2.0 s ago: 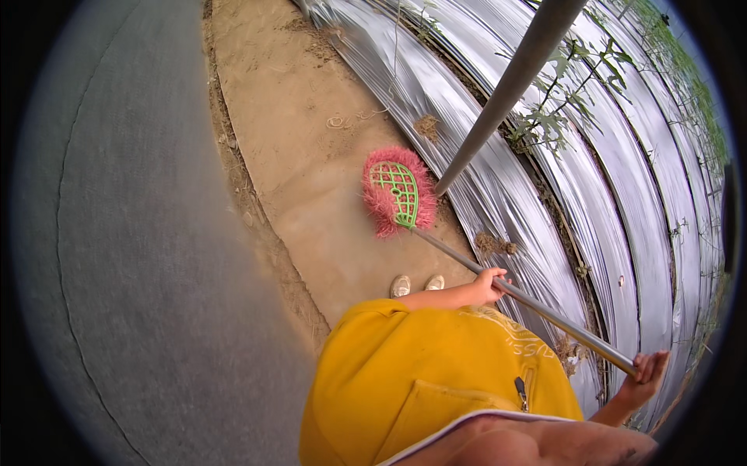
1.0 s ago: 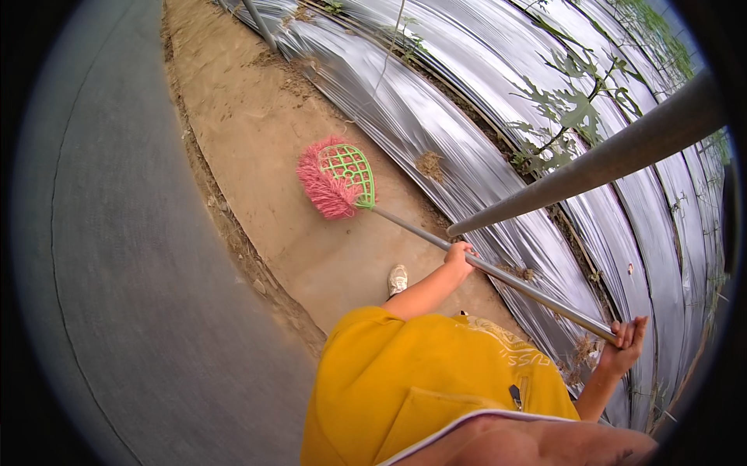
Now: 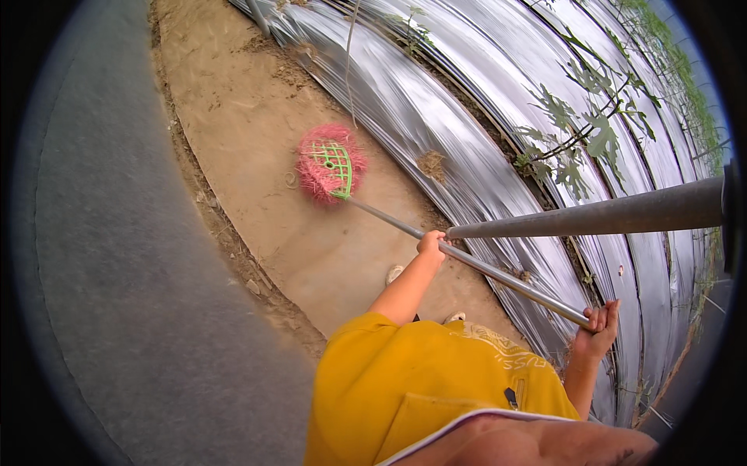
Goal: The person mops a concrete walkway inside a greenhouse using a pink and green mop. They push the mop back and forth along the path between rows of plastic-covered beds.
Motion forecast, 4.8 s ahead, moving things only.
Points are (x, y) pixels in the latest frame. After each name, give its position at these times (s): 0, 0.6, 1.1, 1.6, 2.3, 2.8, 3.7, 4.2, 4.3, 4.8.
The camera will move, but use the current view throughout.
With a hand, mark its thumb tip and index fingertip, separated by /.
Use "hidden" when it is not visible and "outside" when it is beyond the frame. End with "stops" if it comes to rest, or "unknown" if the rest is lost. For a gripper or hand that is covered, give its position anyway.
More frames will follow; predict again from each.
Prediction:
pink and green mop with metal handle: (330, 167) (308, 175) (313, 206) (287, 212) (276, 285) (298, 316) (228, 313) (262, 188) (280, 172) (220, 183)
left hand: (441, 233)/(437, 236) (444, 234)/(440, 237) (421, 261)/(417, 263) (452, 252)/(448, 258) (431, 284)/(428, 289) (419, 315)/(416, 319) (370, 283)/(367, 290) (413, 212)/(411, 214) (412, 203)/(408, 206) (374, 192)/(371, 197)
right hand: (621, 304)/(610, 306) (631, 299)/(621, 302) (599, 291)/(588, 300) (653, 311)/(644, 313) (627, 324)/(616, 329) (594, 313)/(583, 320) (592, 305)/(576, 317) (639, 314)/(621, 321) (631, 285)/(612, 290) (612, 175)/(597, 181)

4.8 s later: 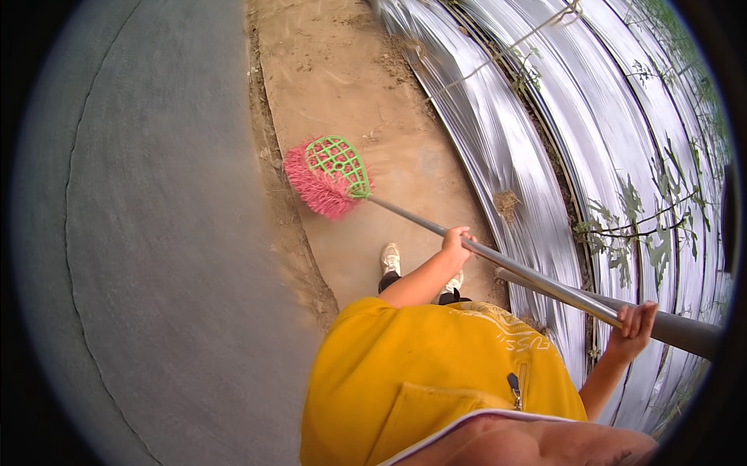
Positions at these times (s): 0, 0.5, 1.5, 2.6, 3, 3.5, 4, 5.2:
pink and green mop with metal handle: (331, 174) (270, 215) (298, 221) (451, 114) (386, 80) (398, 64) (407, 69) (383, 29)
left hand: (466, 226)/(461, 230) (394, 241)/(389, 244) (422, 249)/(419, 253) (517, 212)/(510, 211) (486, 187)/(482, 189) (473, 165)/(467, 166) (472, 165)/(467, 166) (445, 106)/(440, 106)
right hand: (656, 308)/(646, 309) (577, 226)/(563, 233) (629, 233)/(617, 240) (678, 320)/(670, 312) (667, 275)/(661, 270) (644, 237)/(634, 234) (641, 226)/(630, 221) (600, 100)/(587, 99)

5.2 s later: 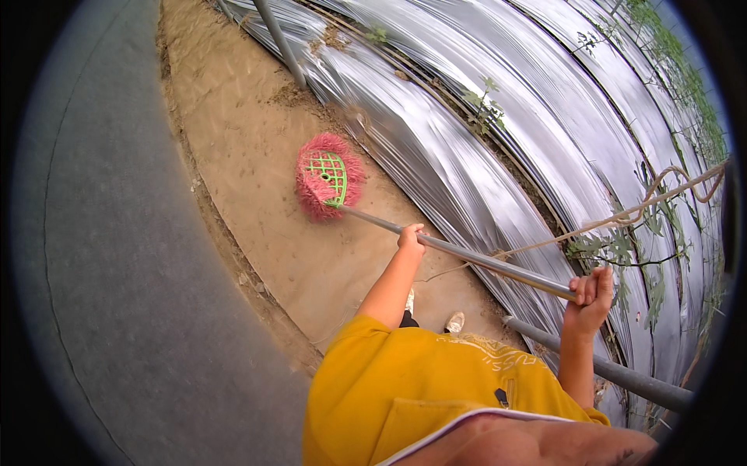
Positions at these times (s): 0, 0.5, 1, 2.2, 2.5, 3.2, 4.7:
pink and green mop with metal handle: (327, 177) (318, 152) (312, 134) (306, 147) (310, 131) (309, 165) (360, 238)
left hand: (421, 224)/(415, 227) (405, 200)/(400, 203) (397, 179)/(393, 185) (394, 190)/(388, 194) (408, 174)/(403, 181) (408, 204)/(403, 208) (462, 254)/(459, 262)
right hand: (613, 270)/(599, 274) (565, 229)/(551, 234) (535, 213)/(528, 221) (561, 199)/(549, 206) (587, 210)/(575, 217) (584, 210)/(572, 215) (645, 360)/(634, 364)

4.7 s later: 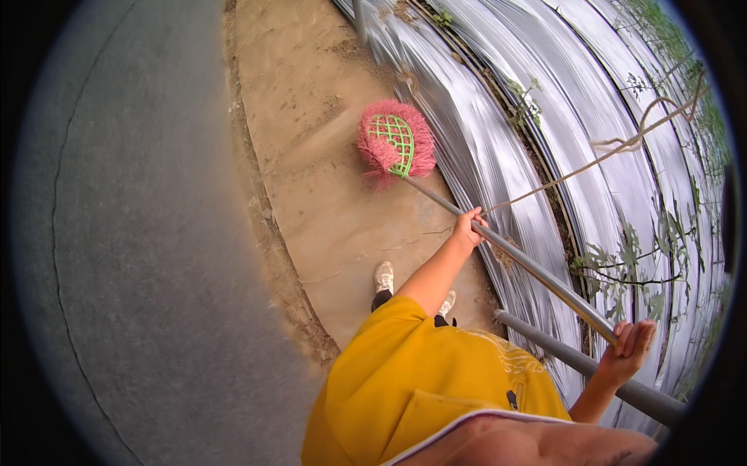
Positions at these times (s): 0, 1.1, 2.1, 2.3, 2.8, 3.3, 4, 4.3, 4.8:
pink and green mop with metal handle: (392, 142) (266, 181) (231, 226) (260, 218) (335, 253) (269, 228) (309, 131) (397, 105) (356, 50)
left hand: (478, 207)/(473, 214) (362, 217)/(357, 224) (357, 241)/(354, 248) (406, 241)/(402, 248) (438, 278)/(434, 284) (409, 252)/(405, 256) (426, 207)/(421, 211) (484, 200)/(478, 202) (436, 148)/(429, 150)
right hand: (653, 325)/(642, 327) (511, 222)/(501, 233) (563, 242)/(549, 252) (636, 309)/(621, 316) (627, 334)/(614, 335) (666, 291)/(648, 301) (635, 310)/(631, 294) (687, 311)/(685, 294) (628, 220)/(619, 211)

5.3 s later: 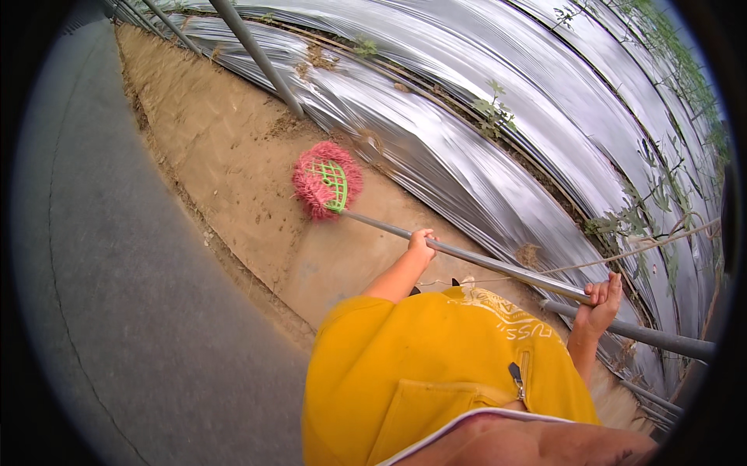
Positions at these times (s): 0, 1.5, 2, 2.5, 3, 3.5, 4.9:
pink and green mop with metal handle: (327, 182) (293, 148) (257, 206) (307, 132) (259, 135) (239, 123) (233, 96)
left hand: (433, 230)/(428, 233) (393, 188)/(389, 193) (368, 222)/(364, 228) (375, 174)/(372, 179) (362, 164)/(360, 171) (335, 151)/(331, 156) (339, 123)/(337, 129)
right hand: (624, 280)/(615, 277) (590, 207)/(580, 210) (552, 176)/(543, 180) (520, 153)/(514, 159) (546, 120)/(539, 126) (452, 81)/(447, 90) (444, 31)/(435, 41)

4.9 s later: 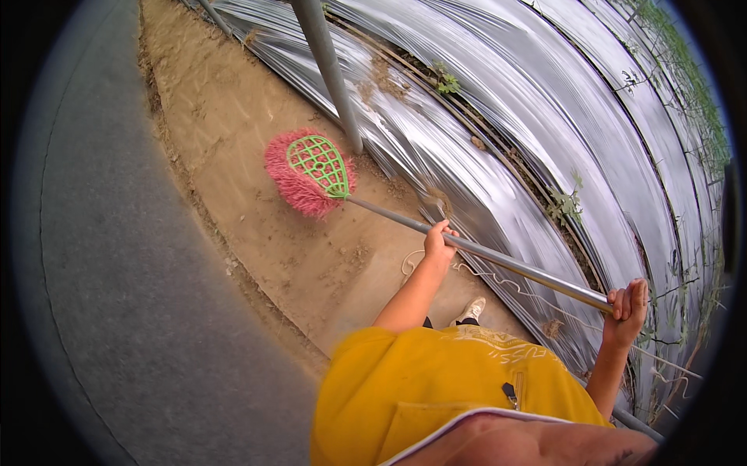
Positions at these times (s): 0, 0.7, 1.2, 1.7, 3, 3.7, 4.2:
pink and green mop with metal handle: (314, 169) (341, 197) (358, 193) (355, 197) (298, 231) (352, 324) (366, 339)
left hand: (443, 222)/(439, 227) (444, 244)/(439, 248) (461, 244)/(457, 250) (466, 250)/(462, 254) (372, 249)/(368, 255) (452, 292)/(451, 301) (469, 329)/(467, 333)
right hand: (641, 281)/(630, 286) (613, 279)/(606, 285) (643, 289)/(634, 296) (652, 294)/(643, 298) (520, 279)/(515, 285) (639, 355)/(630, 360) (648, 380)/(637, 383)

